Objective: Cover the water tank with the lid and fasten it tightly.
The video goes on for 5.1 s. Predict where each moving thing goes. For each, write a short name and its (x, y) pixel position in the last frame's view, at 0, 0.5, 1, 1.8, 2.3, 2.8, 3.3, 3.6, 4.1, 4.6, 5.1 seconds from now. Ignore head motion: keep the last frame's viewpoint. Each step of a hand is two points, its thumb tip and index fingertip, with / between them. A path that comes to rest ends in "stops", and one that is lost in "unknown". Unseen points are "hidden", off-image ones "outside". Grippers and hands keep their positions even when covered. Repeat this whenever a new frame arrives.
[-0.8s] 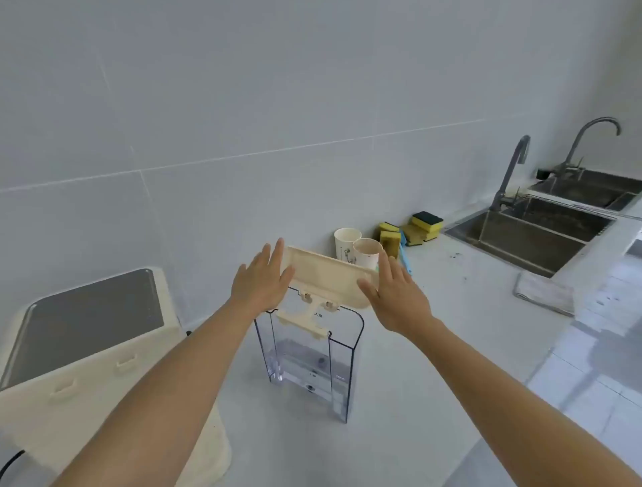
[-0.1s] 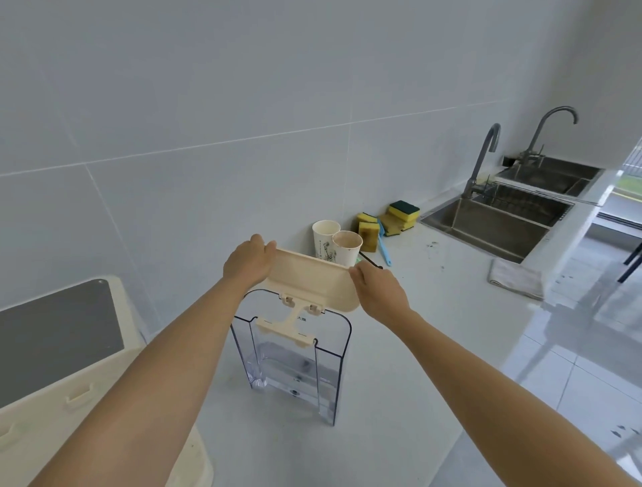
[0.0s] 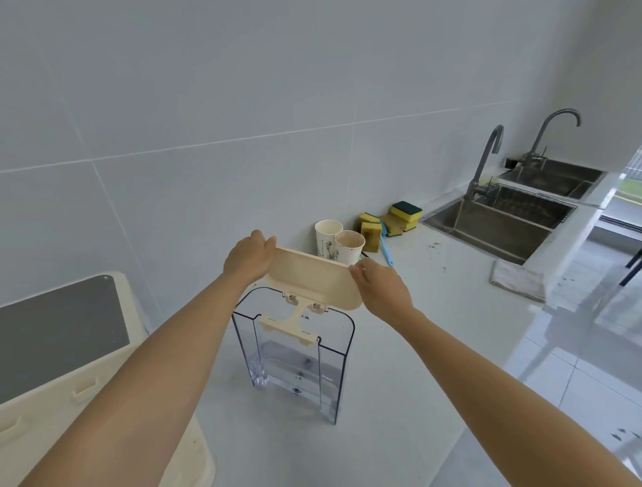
cream plastic tank lid: (313, 278) (292, 292) (292, 314) (294, 314) (294, 316) (303, 326) (303, 326) (291, 332) (292, 336) (295, 351) (305, 352)
clear plastic water tank: (296, 357) (296, 357) (296, 357) (296, 357) (298, 365) (300, 392) (300, 394) (299, 391) (304, 389) (302, 399) (306, 404)
left hand: (270, 236)/(262, 251) (243, 263)/(243, 270) (233, 291)/(233, 302) (284, 310)/(235, 327) (312, 321)/(290, 323) (295, 324)/(302, 322) (310, 332)/(289, 326) (333, 368)/(302, 317) (307, 399)/(290, 358) (272, 386)/(265, 337) (273, 399)/(223, 334)
right hand: (353, 263)/(355, 273) (332, 296)/(344, 301) (351, 372)/(356, 365) (318, 302)/(334, 288) (321, 318)/(325, 326) (300, 353)/(324, 372) (325, 294)/(335, 279) (291, 303)/(285, 288) (298, 310)/(295, 296) (338, 341)/(314, 326) (336, 365)/(359, 309)

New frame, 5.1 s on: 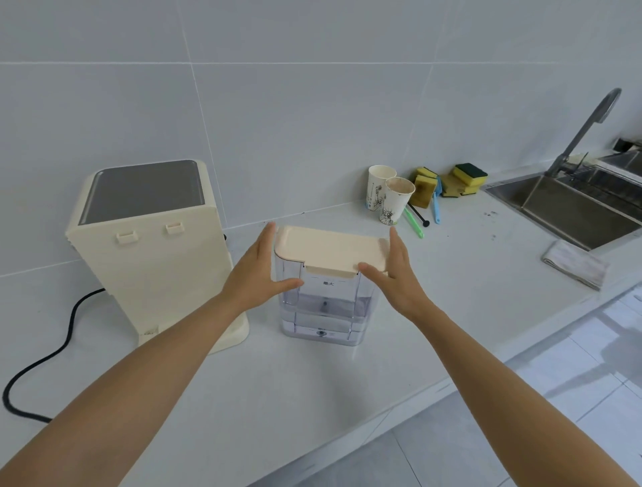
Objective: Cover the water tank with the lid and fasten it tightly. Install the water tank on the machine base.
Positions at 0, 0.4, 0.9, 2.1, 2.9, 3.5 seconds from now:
cream plastic tank lid: (333, 249) (329, 246) (310, 247) (150, 202) (155, 218) (163, 235)
clear plastic water tank: (327, 302) (324, 297) (307, 298) (174, 279) (176, 286) (180, 297)
left hand: (301, 278)/(271, 220) (299, 300)/(280, 248) (277, 305)/(265, 268) (128, 304)/(118, 266) (132, 308)/(120, 272) (138, 320)/(129, 285)
right hand: (357, 262)/(389, 227) (344, 310)/(370, 265) (327, 311)/(344, 273) (208, 288)/(206, 249) (203, 294)/(206, 251) (204, 304)/(212, 258)

